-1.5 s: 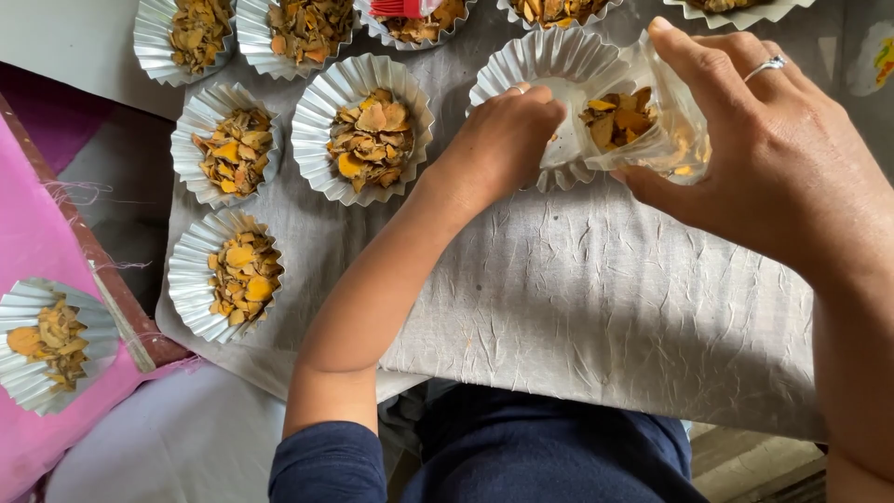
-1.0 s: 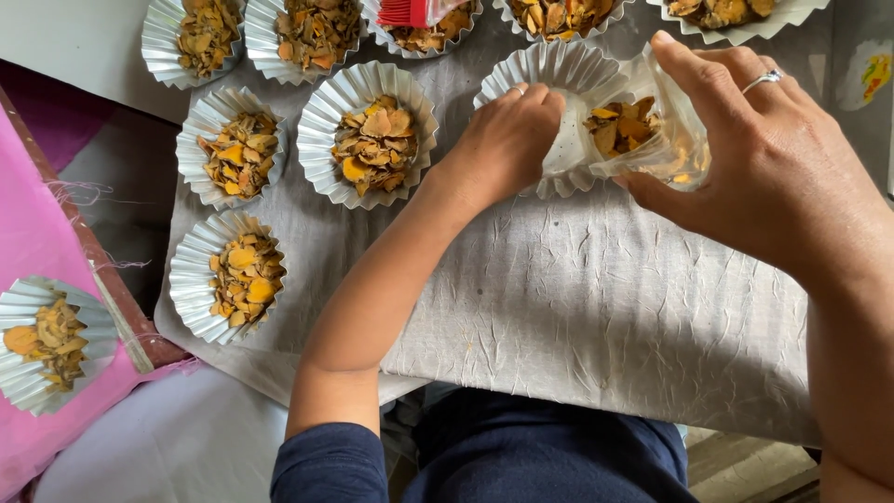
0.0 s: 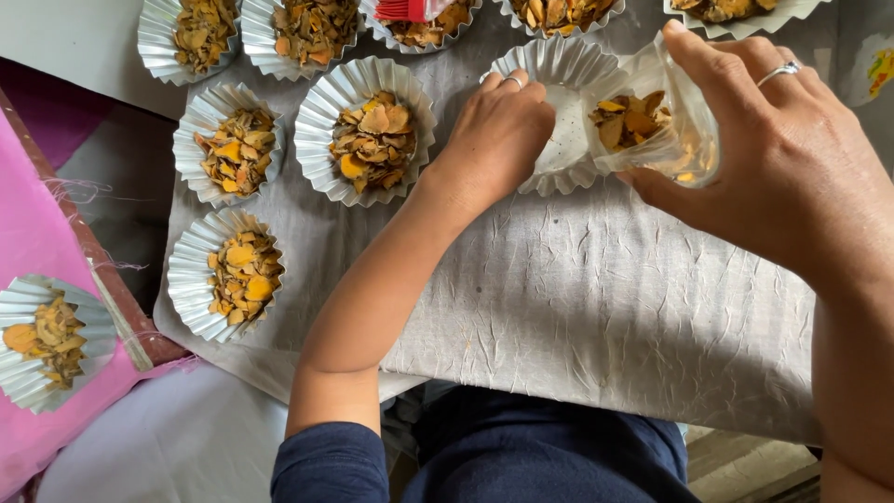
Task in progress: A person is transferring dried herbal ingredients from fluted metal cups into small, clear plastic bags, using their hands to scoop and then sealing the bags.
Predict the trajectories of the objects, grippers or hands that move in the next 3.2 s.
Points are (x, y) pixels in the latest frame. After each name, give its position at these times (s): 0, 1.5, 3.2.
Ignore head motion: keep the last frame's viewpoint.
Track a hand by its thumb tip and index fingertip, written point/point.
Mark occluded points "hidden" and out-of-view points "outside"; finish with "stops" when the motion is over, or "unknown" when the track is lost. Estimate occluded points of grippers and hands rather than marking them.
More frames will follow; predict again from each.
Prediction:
small clear plastic bag of dried slices: (652, 120) (675, 163) (618, 246)
fluted metal cup: (559, 115) (531, 98) (531, 98)
left hand: (494, 131)/(516, 145) (616, 203)/(614, 170) (591, 178)/(579, 188)
right hand: (630, 176)/(677, 35) (729, 150)/(697, 112) (646, 181)/(684, 194)

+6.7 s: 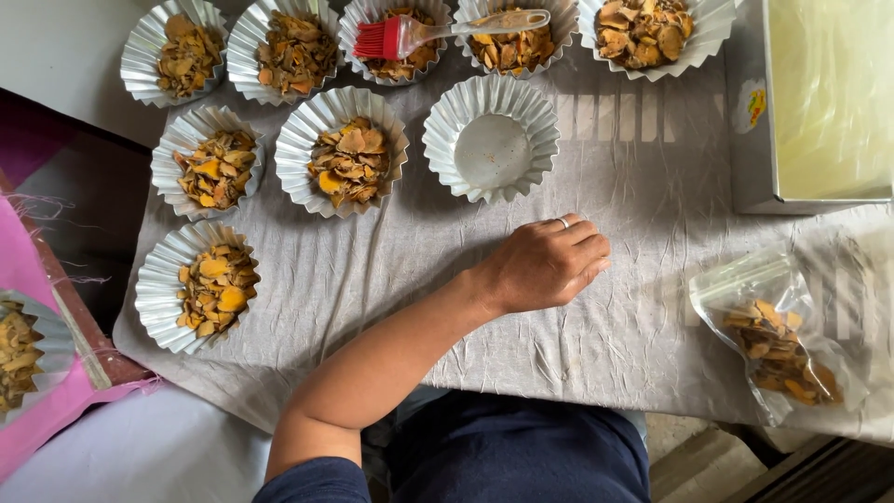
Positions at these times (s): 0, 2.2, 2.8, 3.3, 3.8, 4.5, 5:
small clear plastic bag of dried slices: (775, 340) (881, 312) hidden hidden hidden hidden hidden
fluted metal cup: (492, 140) (492, 143) (607, 167) (604, 169) (605, 162) (602, 131) (602, 131)
fluted metal cup: (341, 151) (341, 151) (341, 151) (334, 151) (459, 148) (467, 131) (467, 131)
red silicone brush with clear handle: (426, 32) (426, 32) (426, 32) (426, 32) (426, 32) (447, 30) (425, 53)
left hand: (603, 262)/(595, 260) (564, 212)/(533, 181) (608, 225)/(601, 215) (380, 204)/(384, 182) (480, 206)/(483, 210) (429, 52)/(436, 31) outside/(409, 1)

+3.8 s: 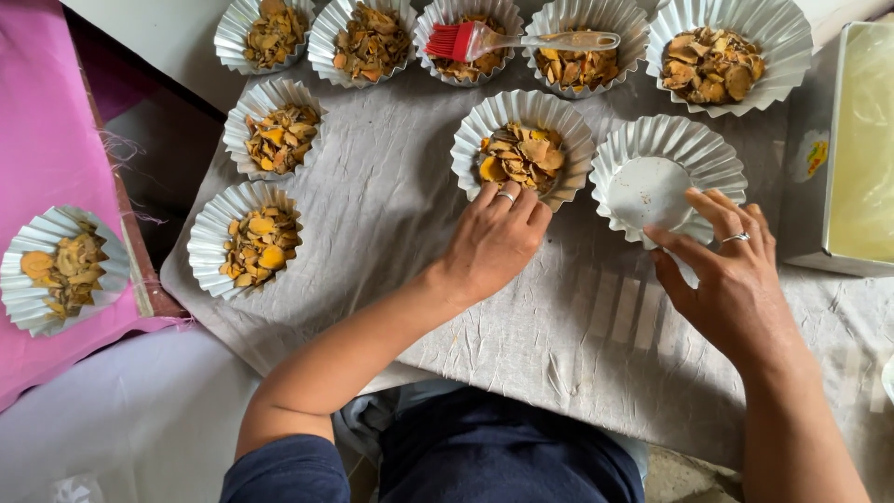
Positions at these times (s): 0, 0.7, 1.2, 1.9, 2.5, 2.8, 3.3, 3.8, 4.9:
fluted metal cup: (666, 182) (653, 143) stops
fluted metal cup: (522, 149) (535, 134) stops
red silicone brush with clear handle: (500, 41) (526, 41) (502, 58) (459, 88) (473, 128) (472, 126) (453, 117) stops
dried turmeric slice: hidden hidden hidden hidden (567, 127) (616, 116) (667, 147) stops
left hand: (529, 210)/(532, 213) (503, 60)/(514, 41) outside/(503, 6) (508, 108)/(505, 80) (531, 120)/(532, 87) (534, 120)/(536, 93) (512, 111)/(506, 82) (518, 125)/(523, 100) (516, 111)/(510, 84)
right hand: (661, 260)/(651, 235) (663, 258)/(694, 196) (665, 261)/(690, 205) (543, 135)/(558, 122) (567, 147)/(560, 150) (622, 124)/(624, 117) (550, 157)/(550, 143) (584, 133)/(584, 138) (583, 122)/(584, 117)

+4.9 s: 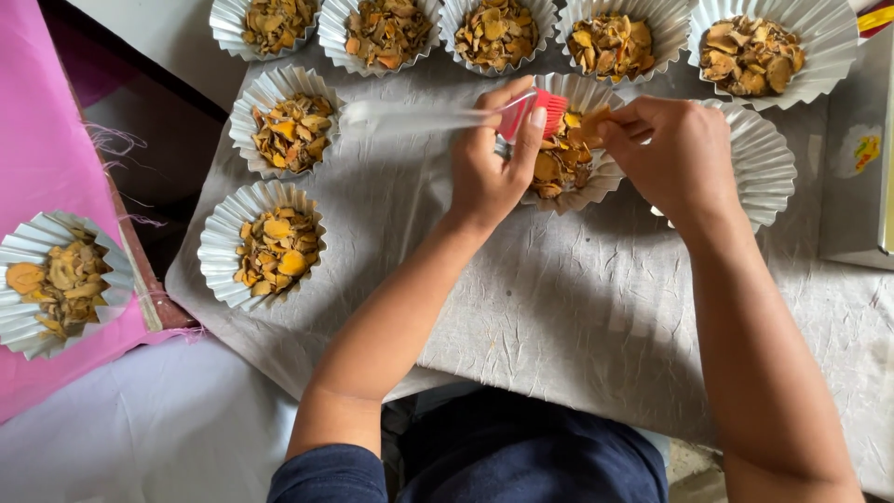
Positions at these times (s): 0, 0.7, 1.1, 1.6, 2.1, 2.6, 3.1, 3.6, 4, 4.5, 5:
red silicone brush with clear handle: (468, 119) (492, 143) (476, 129) (472, 154) (459, 132) (463, 131) (477, 137) (458, 129) (461, 133) (477, 140) (469, 132)
dried turmeric slice: (595, 129) (681, 177) hidden hidden hidden hidden hidden hidden hidden hidden hidden
dried turmeric slice: hidden hidden hidden (586, 116) (684, 180) (680, 178) hidden hidden hidden hidden hidden
dried turmeric slice: hidden hidden hidden hidden hidden hidden (598, 116) (689, 176) (689, 176) (689, 176) hidden
left hand: (539, 116)/(532, 85) (553, 132)/(549, 103) (538, 125)/(530, 92) (549, 147)/(538, 111) (523, 116)/(512, 81) (527, 120)/(517, 85) (538, 127)/(534, 98) (520, 116)/(509, 82) (531, 118)/(521, 85) (545, 127)/(544, 99) (536, 119)/(526, 85)
right hand: (605, 125)/(605, 119) (638, 120)/(642, 105) (612, 137)/(615, 114) (593, 140)/(588, 131) (714, 162)/(748, 193) (536, 177)/(536, 166) (607, 118)/(599, 126) (565, 149)/(569, 130) (552, 145)/(553, 142) (663, 111)/(648, 112) (627, 128)/(617, 114)

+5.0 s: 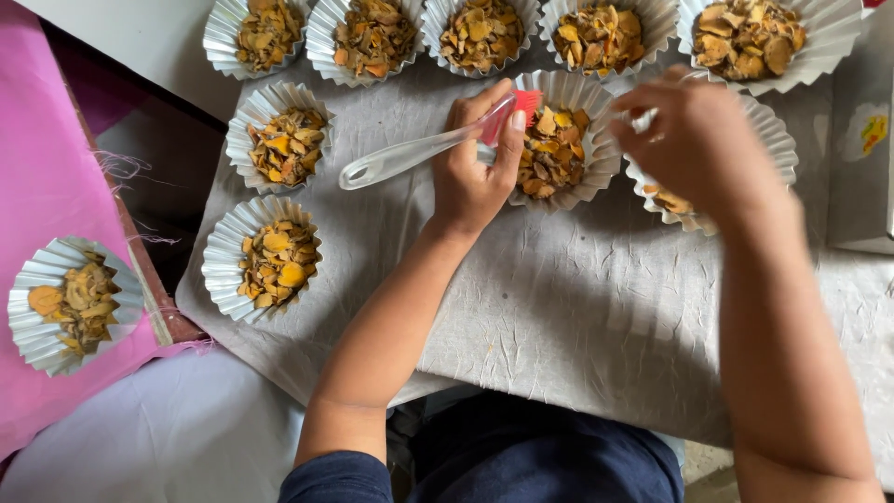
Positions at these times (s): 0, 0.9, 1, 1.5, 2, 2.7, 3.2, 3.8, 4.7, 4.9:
fluted metal cup: (719, 162) (719, 162) (719, 162) (719, 162) (719, 162) (719, 162) (719, 162) (719, 162) (756, 179) (768, 181)
fluted metal cup: (556, 141) (556, 141) (556, 141) (556, 141) (556, 141) (556, 141) (556, 141) (556, 141) (574, 148) (592, 152)
red silicone brush with clear handle: (453, 137) (510, 143) (481, 138) (449, 126) (436, 136) (447, 121) (445, 125) (480, 149) (456, 112) (466, 118)
dried turmeric slice: hidden (584, 112) (615, 102) hidden hidden hidden hidden hidden hidden hidden
left hand: (519, 120)/(507, 86) (553, 141)/(549, 109) (539, 130)/(535, 102) (511, 114)/(498, 84) (514, 118)/(493, 78) (517, 120)/(510, 91) (514, 118)/(505, 89) (548, 136)/(541, 100) (519, 121)/(522, 127) (533, 133)/(533, 117)
right hand: (618, 122)/(607, 108) (588, 113)/(576, 108) (612, 106)/(617, 90) (548, 129)/(565, 126) (556, 131)/(556, 133) (674, 112)/(684, 120) (548, 136)/(563, 142) (592, 116)/(584, 116) (661, 209)/(717, 208) (656, 160)/(684, 145)

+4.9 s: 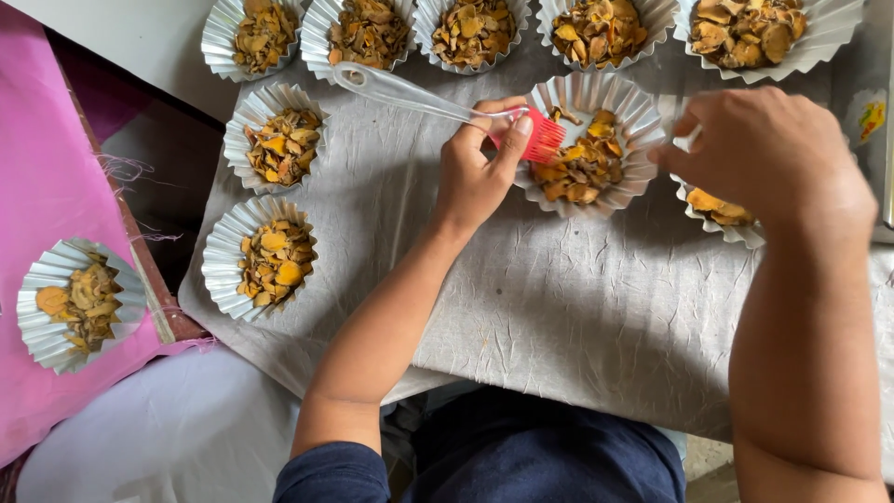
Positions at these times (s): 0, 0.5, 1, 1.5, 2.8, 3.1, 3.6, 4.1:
red silicone brush with clear handle: (458, 112) (429, 113) (471, 157) (462, 155) (457, 139) (458, 140) (485, 154) (473, 152)
left hand: (526, 126)/(527, 109) (494, 113)/(503, 115) (531, 141)/(528, 107) (525, 136)/(518, 100) (521, 127)/(513, 93) (524, 130)/(517, 94) (550, 144)/(549, 117) (538, 137)/(531, 101)
right hand: (653, 150)/(683, 135) (556, 170)/(563, 164) (590, 138)/(577, 133) (634, 145)/(635, 149) (604, 136)/(593, 111) (551, 147)/(542, 142) (633, 120)/(621, 109) (656, 145)/(637, 142)

